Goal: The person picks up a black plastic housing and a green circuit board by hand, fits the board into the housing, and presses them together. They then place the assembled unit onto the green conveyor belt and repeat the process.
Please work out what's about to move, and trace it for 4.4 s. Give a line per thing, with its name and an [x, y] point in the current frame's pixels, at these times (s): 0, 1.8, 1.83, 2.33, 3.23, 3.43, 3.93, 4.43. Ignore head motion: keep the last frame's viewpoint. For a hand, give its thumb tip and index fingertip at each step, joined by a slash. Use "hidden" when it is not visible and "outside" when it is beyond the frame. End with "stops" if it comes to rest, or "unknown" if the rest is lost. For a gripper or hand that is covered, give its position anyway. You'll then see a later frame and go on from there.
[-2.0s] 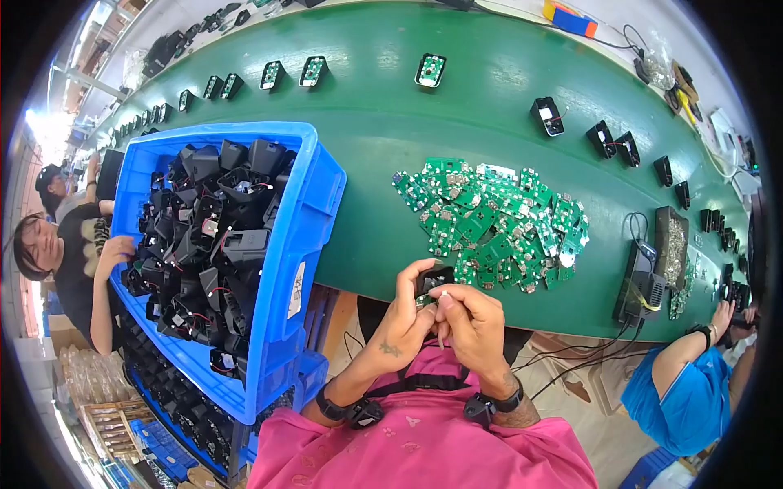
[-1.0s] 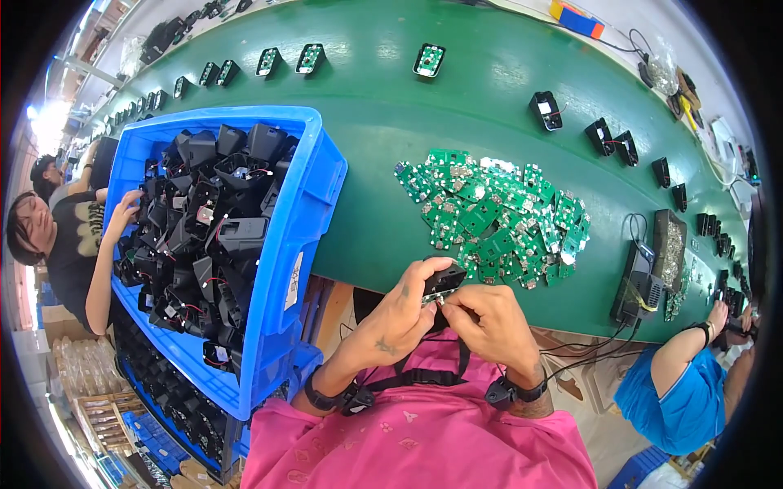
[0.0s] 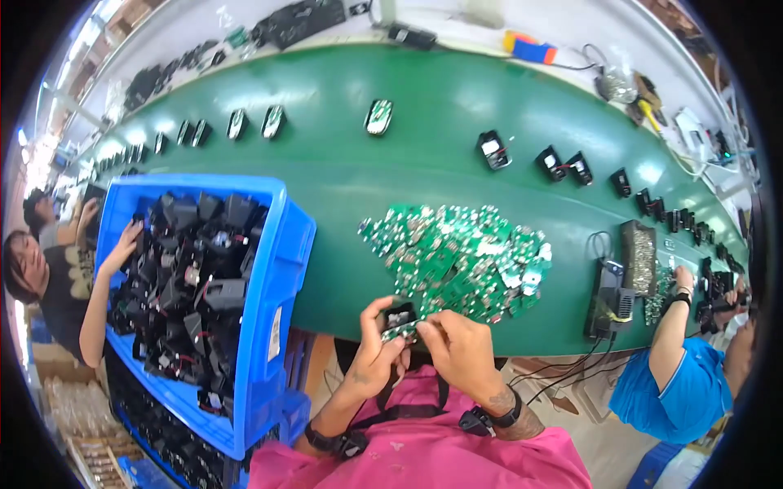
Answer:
black plastic housing: [399, 318] [419, 309] [419, 309] [425, 310] [434, 146] [414, 118] [391, 121] [391, 121]
green circuit board: [401, 330] [417, 309] [418, 309] [424, 309] [434, 145] [413, 117] [391, 120] [391, 120]
black plastic housing: [493, 150] [493, 150] [493, 150] [493, 150] [493, 150] [493, 150] [490, 144] [412, 254]
left hand: [401, 339]/[385, 299] [413, 322]/[413, 292] [412, 322]/[412, 292] [416, 320]/[417, 289] [419, 151]/[422, 129] [403, 121]/[396, 98] [476, 165]/[451, 130] [445, 268]/[411, 219]
right hand: [418, 331]/[428, 331] [431, 316]/[441, 328] [431, 315]/[438, 321] [432, 311]/[432, 283] [453, 297]/[470, 261] [488, 317]/[490, 302] [480, 211]/[504, 209] [496, 207]/[506, 207]

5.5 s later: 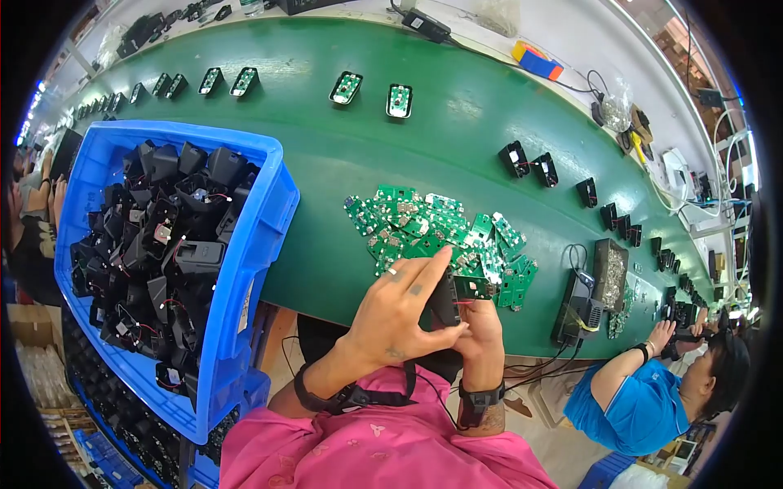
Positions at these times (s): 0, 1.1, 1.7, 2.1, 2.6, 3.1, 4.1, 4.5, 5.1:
black plastic housing: [444, 297] [433, 275] [439, 280] [448, 291] [443, 288] [437, 288] [456, 283] [448, 287] [438, 286]
green circuit board: [472, 289] [439, 286] [434, 300] [449, 310] [439, 307] [430, 306] [439, 308] [441, 294] [434, 287]
left hand: [455, 324]/[449, 247] [426, 302]/[429, 259] [424, 308]/[434, 265] [429, 323]/[456, 279] [431, 325]/[461, 282] [435, 325]/[441, 271] [426, 296]/[443, 260] [423, 305]/[443, 268] [419, 294]/[426, 266]
right hand: [459, 275]/[443, 269] [467, 285]/[466, 285] [450, 307]/[450, 307] [449, 328]/[452, 326] [448, 322]/[450, 322] [444, 304]/[453, 304] [444, 312]/[447, 321] [447, 298]/[451, 310] [440, 294]/[450, 313]

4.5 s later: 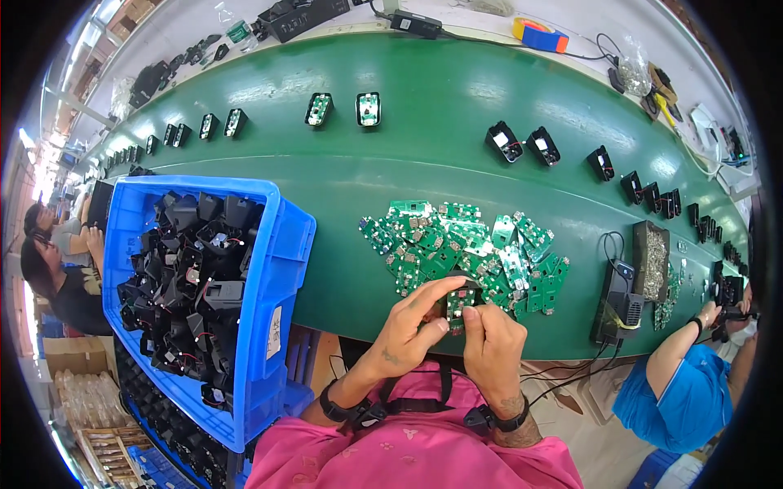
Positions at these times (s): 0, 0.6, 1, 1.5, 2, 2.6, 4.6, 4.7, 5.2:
black plastic housing: [461, 302] [455, 299] [458, 300] [449, 264] [425, 102] [390, 108] stops
green circuit board: [459, 307] [453, 299] [457, 298] [448, 261] [425, 101] [390, 106] stops
black plastic housing: [504, 142] [504, 142] [504, 142] [504, 142] [504, 142] [506, 144] [488, 296] [483, 296] [472, 300]
green circuit board: hidden hidden hidden hidden hidden [525, 237] [474, 301] stops
left hand: [443, 319]/[459, 281] [441, 307]/[447, 278] [446, 304]/[451, 277] [432, 257]/[436, 228] [400, 104]/[392, 87] [501, 163]/[468, 133] [473, 306]/[484, 264] [469, 309]/[480, 267] [458, 313]/[471, 262]
right hand: [467, 310]/[473, 322] [461, 306]/[473, 324] [462, 302]/[467, 276] [457, 282]/[464, 257] [428, 326]/[431, 321] [520, 248]/[537, 230] [481, 308]/[477, 297] [482, 306]/[479, 300] [478, 321]/[483, 319]

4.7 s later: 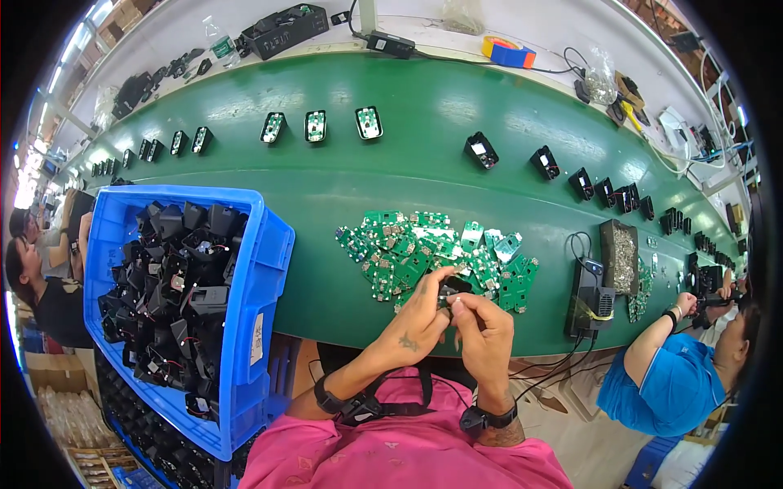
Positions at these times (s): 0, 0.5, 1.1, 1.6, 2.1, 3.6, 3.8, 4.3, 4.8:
black plastic housing: [455, 290] [450, 288] [437, 289] [418, 303] [418, 299] [435, 294] [440, 296] [448, 280] [394, 123]
green circuit board: [444, 302] [446, 305] [430, 310] [418, 313] [415, 321] [435, 293] [439, 295] [447, 279] [393, 122]
left hand: [444, 310]/[452, 271] [434, 313]/[444, 264] [428, 321]/[435, 274] [420, 322]/[423, 279] [426, 317]/[423, 281] [426, 303]/[427, 276] [430, 303]/[434, 272] [435, 286]/[445, 258] [399, 124]/[379, 96]
right hand: [456, 306]/[453, 300] [453, 319]/[457, 317] [445, 314]/[448, 317] [440, 309]/[439, 304] [427, 314]/[431, 326] [444, 301]/[450, 273] [447, 297]/[453, 273] [453, 286]/[460, 262] [472, 325]/[474, 324]

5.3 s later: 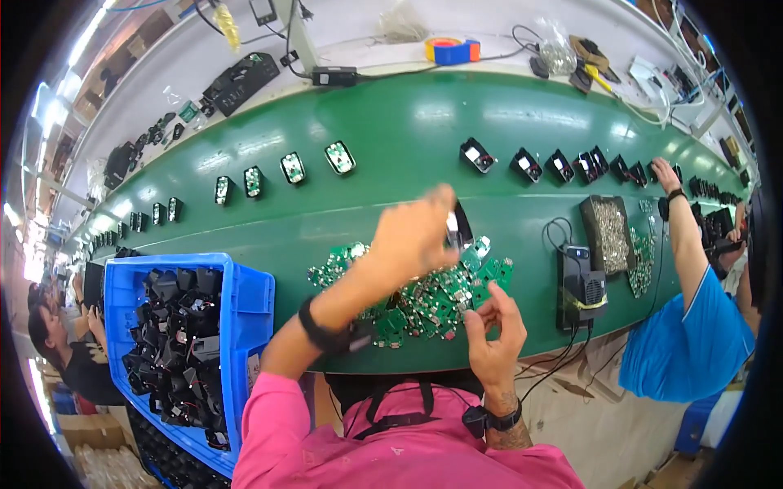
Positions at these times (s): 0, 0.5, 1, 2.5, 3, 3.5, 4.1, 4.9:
black plastic housing: [456, 226] [422, 353] [402, 352] [411, 329] [412, 321] [418, 319] [415, 326] [406, 316]
green circuit board: hidden hidden [468, 275] [453, 323] [419, 329] [422, 332] [419, 339] [422, 327]
left hand: [447, 253]/[436, 205] [423, 380]/[420, 324] [408, 371]/[409, 332] [422, 353]/[406, 287] [414, 341]/[415, 302] [418, 340]/[418, 305] [410, 353]/[415, 310] [409, 349]/[410, 301]
right hand: [473, 312]/[482, 295] [452, 340]/[453, 336] [460, 292]/[466, 264] [464, 310]/[462, 311] [442, 321]/[449, 313] [431, 340]/[426, 336] [431, 348]/[431, 343] [442, 323]/[444, 319]

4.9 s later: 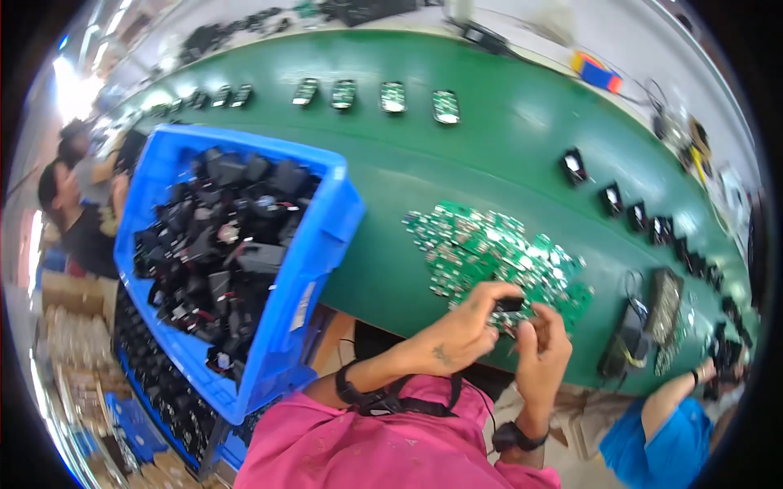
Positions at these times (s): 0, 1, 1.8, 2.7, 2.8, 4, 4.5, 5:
black plastic housing: [508, 304] [505, 296] [491, 309] [492, 125] [460, 103] [481, 115] stops
green circuit board: [508, 320] [495, 324] [491, 307] [492, 122] [461, 101] [481, 114] stops
black plastic housing: [573, 167] [573, 167] [573, 167] [573, 167] [573, 167] [555, 244] [524, 312] [519, 303]
green circuit board: hidden hidden hidden hidden hidden [569, 275] [560, 299] [543, 297]
left hand: [489, 337]/[513, 291] [482, 314]/[509, 283] [480, 317]/[495, 284] [486, 122]/[481, 104] [459, 103]/[453, 85] [525, 253]/[526, 216] [518, 336]/[519, 293] [518, 326]/[513, 280]
right hand: [525, 323]/[526, 320] [495, 338]/[495, 355] [498, 316]/[507, 311] [596, 453]/[569, 452] outside [573, 282]/[583, 277] [564, 316]/[578, 300] [544, 324]/[555, 311]

